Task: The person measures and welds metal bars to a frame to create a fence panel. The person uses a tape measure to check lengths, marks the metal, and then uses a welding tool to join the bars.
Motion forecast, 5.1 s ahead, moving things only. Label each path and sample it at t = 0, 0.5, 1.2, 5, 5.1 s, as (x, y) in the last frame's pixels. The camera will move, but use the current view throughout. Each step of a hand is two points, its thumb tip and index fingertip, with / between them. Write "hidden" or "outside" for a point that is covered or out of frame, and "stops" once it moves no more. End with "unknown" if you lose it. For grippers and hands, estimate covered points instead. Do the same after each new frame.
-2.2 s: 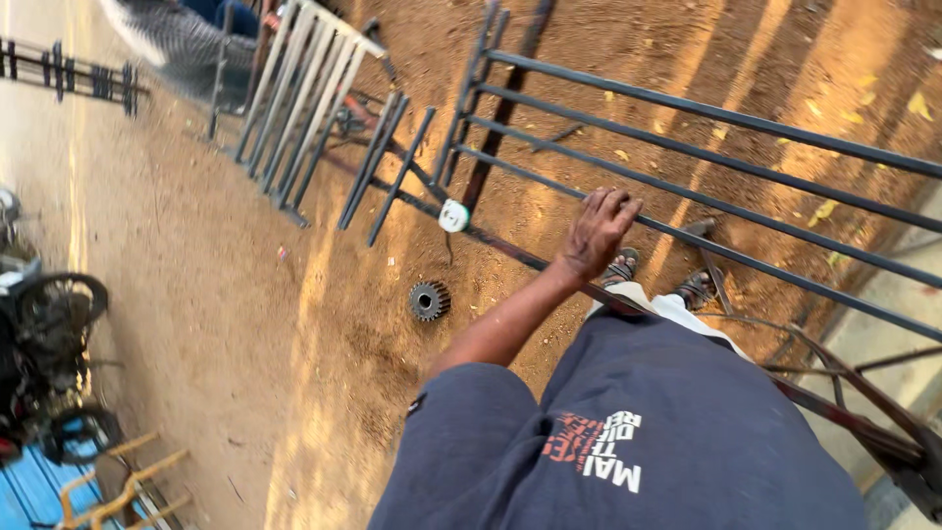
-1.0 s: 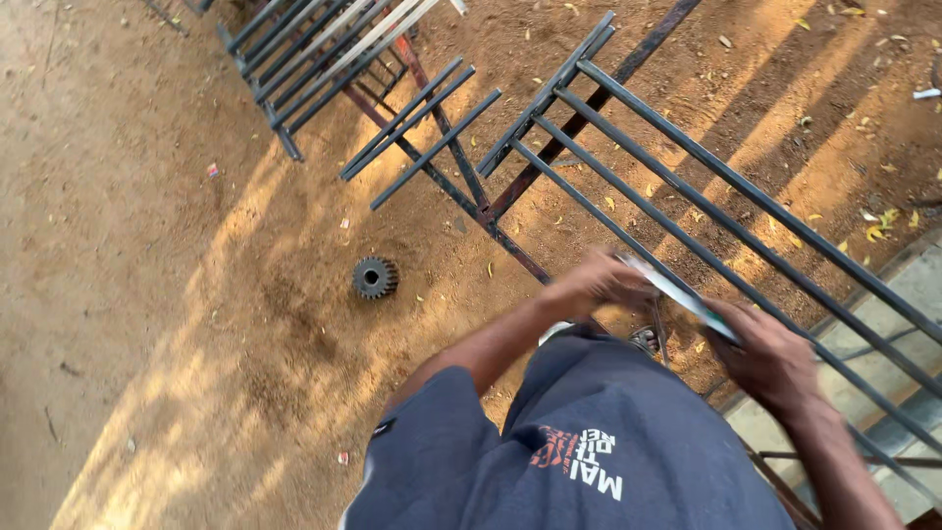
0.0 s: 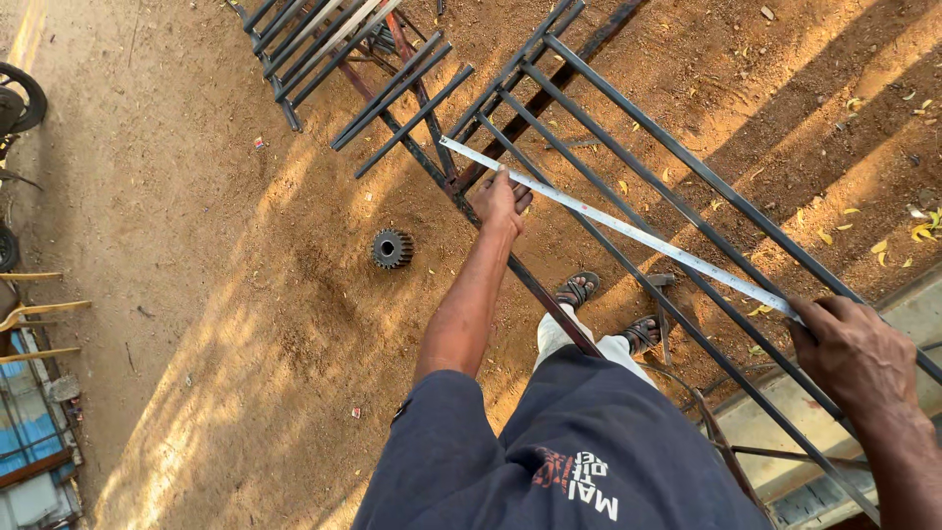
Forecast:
white and green tape measure: (802, 315) (941, 381) outside (725, 316) outside
left hand: (502, 166)/(507, 174) (516, 176)/(521, 183) (537, 173)/(543, 183) (649, 142)/(649, 139) (649, 146)/(638, 151)
right hand: (792, 326)/(794, 304) outside outside unknown

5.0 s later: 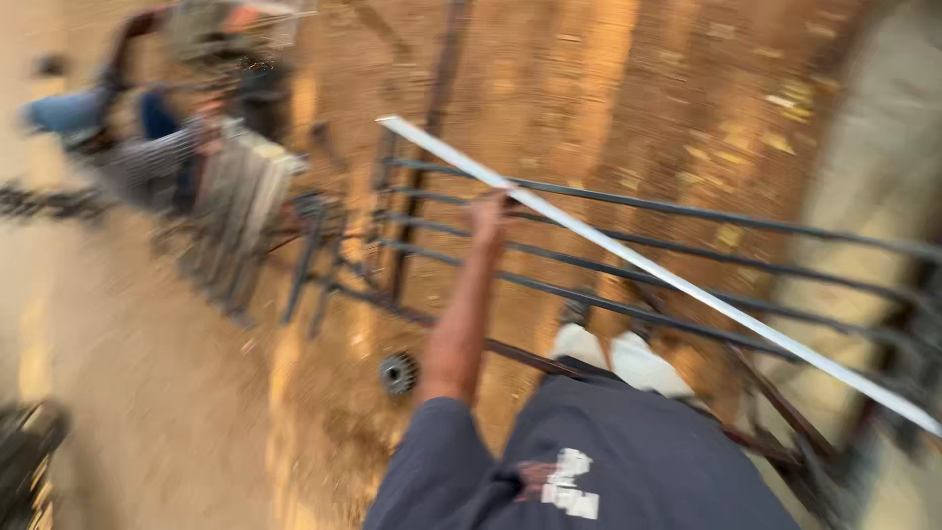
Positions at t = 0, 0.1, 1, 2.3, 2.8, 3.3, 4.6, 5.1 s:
white and green tape measure: (662, 274) outside (914, 490) (637, 289) (639, 292) outside outside outside
left hand: (504, 184)/(506, 181) (507, 186)/(507, 193) (476, 193)/(480, 200) (510, 192)/(507, 197) (508, 192)/(505, 199) (496, 196)/(500, 207) stops

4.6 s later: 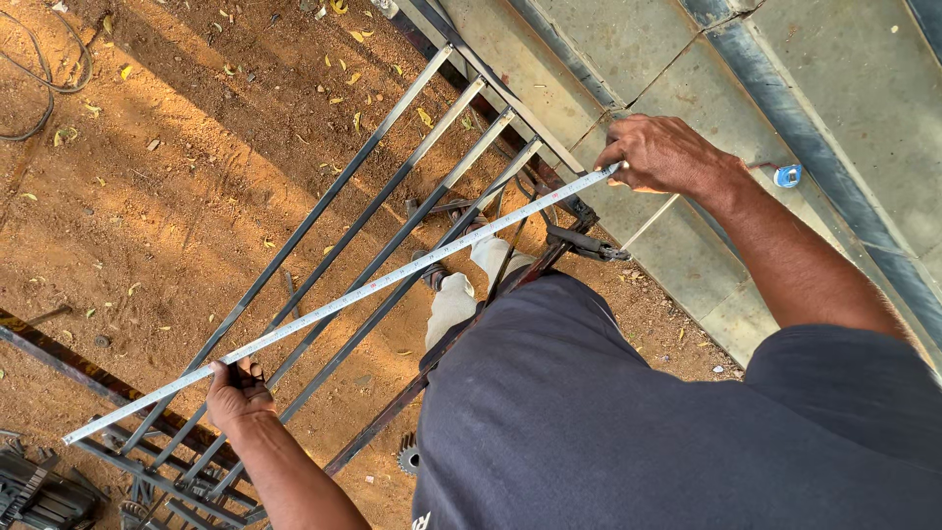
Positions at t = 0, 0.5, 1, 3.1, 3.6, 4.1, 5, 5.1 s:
white and green tape measure: (621, 162) (620, 158) (619, 162) (321, 289) (313, 278) outside outside outside
left hand: (209, 365)/(226, 359) (210, 366)/(224, 361) (209, 364)/(223, 360) (261, 404)/(274, 404) (243, 410)/(257, 409) (267, 419)/(273, 413) (251, 430)/(264, 426) (250, 430)/(264, 426)

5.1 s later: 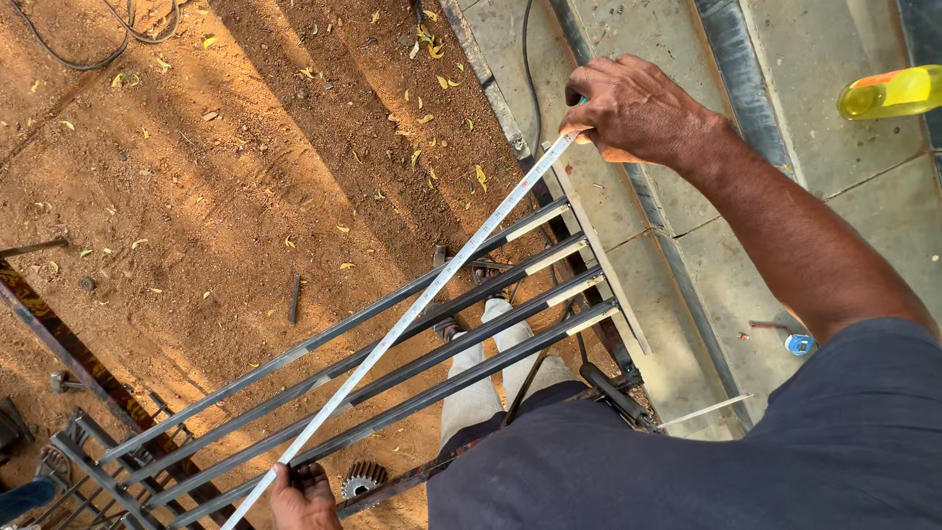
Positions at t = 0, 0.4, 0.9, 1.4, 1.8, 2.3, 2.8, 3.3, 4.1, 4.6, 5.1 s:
white and green tape measure: (583, 115) (583, 112) (561, 123) (397, 422) (354, 506) outside outside outside outside outside outside
four-bar metal fence panel: (386, 358) (386, 358) (386, 358) (386, 358) (386, 358) (386, 358) (386, 358) (386, 358) (386, 358) (347, 377) (349, 371)
left hand: (272, 469)/(285, 468) (272, 461)/(286, 461) (274, 450)/(284, 453) (314, 479)/(323, 468) (348, 524)/(355, 495) outside outside outside outside (237, 501)/(232, 496) (239, 495)/(233, 489)
right hand: (585, 132)/(573, 129) (588, 127)/(577, 126) (566, 157)/(542, 155) (409, 437)/(388, 434) (355, 527)/(325, 499) outside/(343, 505) (397, 529)/(388, 499) (412, 528)/(411, 497) (433, 495)/(424, 480) (486, 399)/(475, 387) (492, 371)/(499, 378)

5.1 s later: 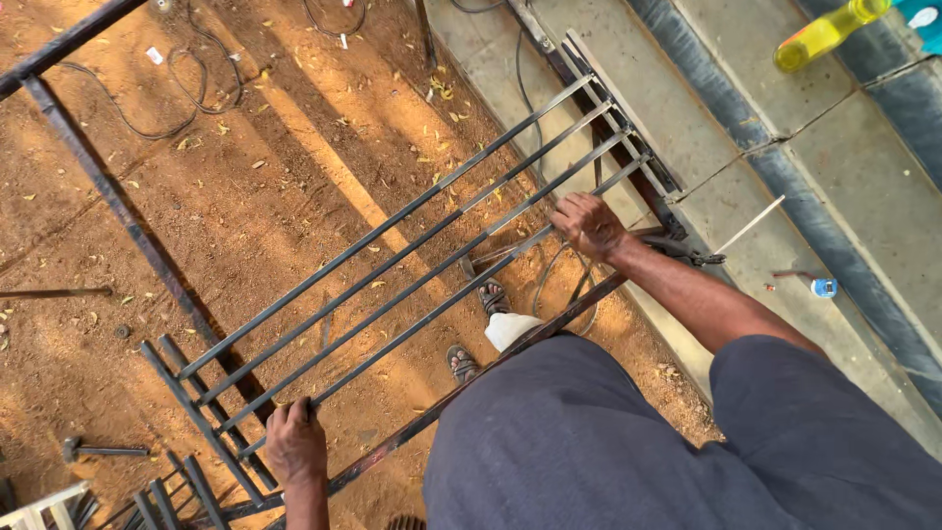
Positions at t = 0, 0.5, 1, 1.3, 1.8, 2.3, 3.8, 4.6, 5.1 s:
four-bar metal fence panel: (419, 262) (420, 266) (423, 267) (421, 264) (422, 262) (420, 261) (420, 262) (464, 226) (418, 232)
left hand: (312, 405)/(305, 400) (309, 406)/(301, 402) (311, 404)/(302, 399) (308, 408)/(298, 404) (309, 405)/(300, 403) (310, 404)/(299, 405) (351, 375)/(339, 372) (406, 333)/(394, 334) (417, 312)/(402, 319)
right hand: (561, 215)/(568, 224) (553, 226)/(567, 227) (573, 206)/(564, 203) (582, 201)/(574, 208) (581, 200)/(578, 208) (586, 202)/(581, 209) (561, 208)/(556, 215) (572, 212)/(560, 207) (542, 218)/(550, 212)

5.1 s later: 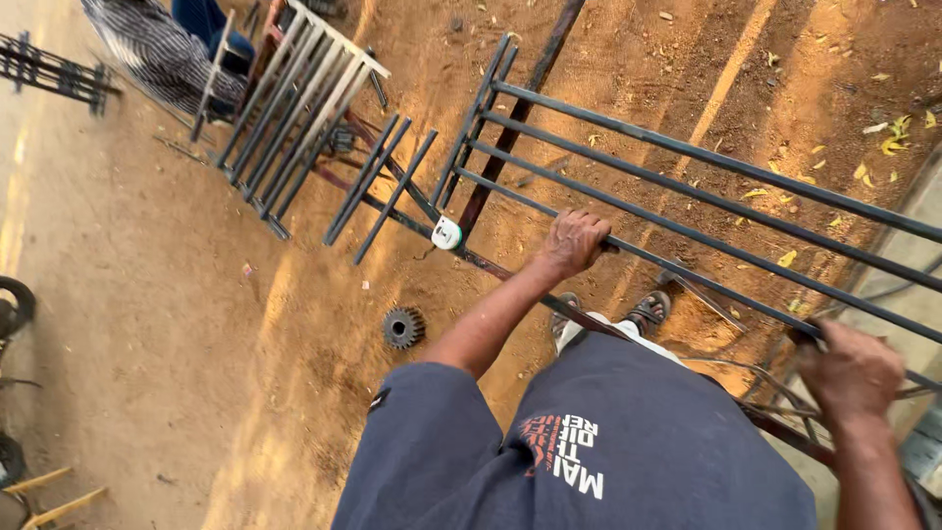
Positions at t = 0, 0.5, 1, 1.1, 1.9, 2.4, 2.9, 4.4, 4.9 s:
four-bar metal fence panel: (692, 206) (701, 223) (707, 238) (693, 231) (671, 234) (671, 226) (673, 228) (670, 253) (666, 254)
left hand: (613, 246)/(599, 236) (601, 239)/(598, 241) (595, 255)/(587, 242) (589, 256)/(580, 242) (584, 255)/(560, 246) (574, 246)/(559, 246) (577, 236)/(567, 240) (531, 250)/(522, 247) (528, 246)/(519, 247)
right hand: (800, 332)/(815, 339) (789, 322)/(797, 339) (780, 337)/(768, 330) (778, 331)/(767, 339) (805, 364)/(798, 369) (817, 368)/(804, 371) (818, 368)/(814, 370) (802, 362)/(792, 360) (801, 363)/(797, 368)

